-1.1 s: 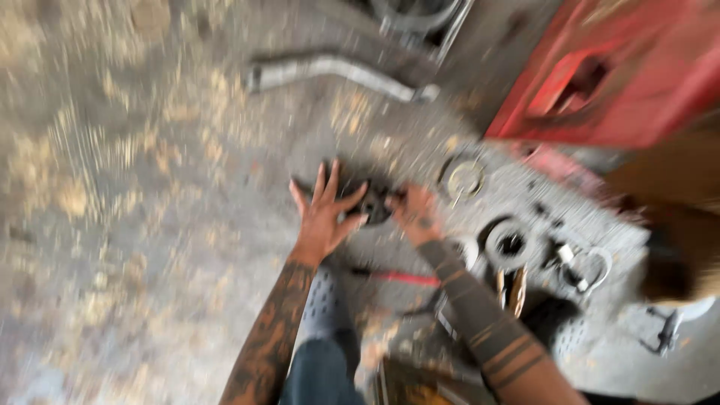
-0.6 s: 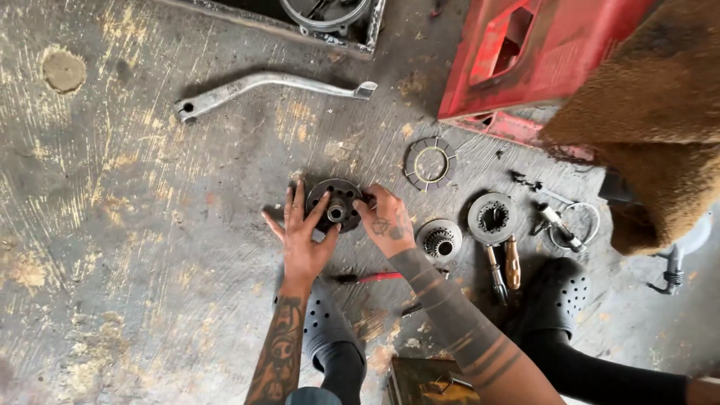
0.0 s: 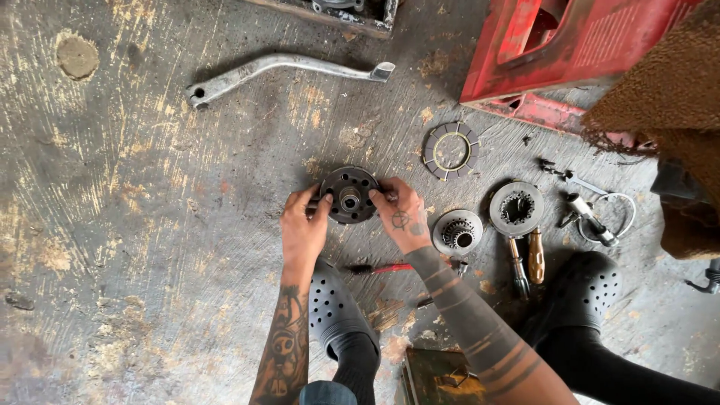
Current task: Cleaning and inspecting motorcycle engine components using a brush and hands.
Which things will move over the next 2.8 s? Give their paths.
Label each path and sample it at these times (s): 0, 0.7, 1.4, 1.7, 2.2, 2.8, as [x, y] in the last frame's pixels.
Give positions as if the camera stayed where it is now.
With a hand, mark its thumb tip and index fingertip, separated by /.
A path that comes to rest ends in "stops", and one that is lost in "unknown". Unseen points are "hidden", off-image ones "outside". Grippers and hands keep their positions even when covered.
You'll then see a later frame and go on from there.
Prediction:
dark round clutch plate with holes and central hub: [350, 196] [353, 197] [355, 204] [365, 216] [374, 226] [364, 213]
left hand: [331, 198]/[321, 187] [332, 200]/[324, 188] [335, 204]/[328, 190] [345, 219]/[339, 201] [354, 226]/[348, 209] [343, 214]/[337, 197]
right hand: [372, 191]/[379, 185] [374, 194]/[382, 183] [376, 202]/[381, 192] [384, 213]/[389, 202] [395, 223]/[397, 210] [385, 210]/[388, 198]

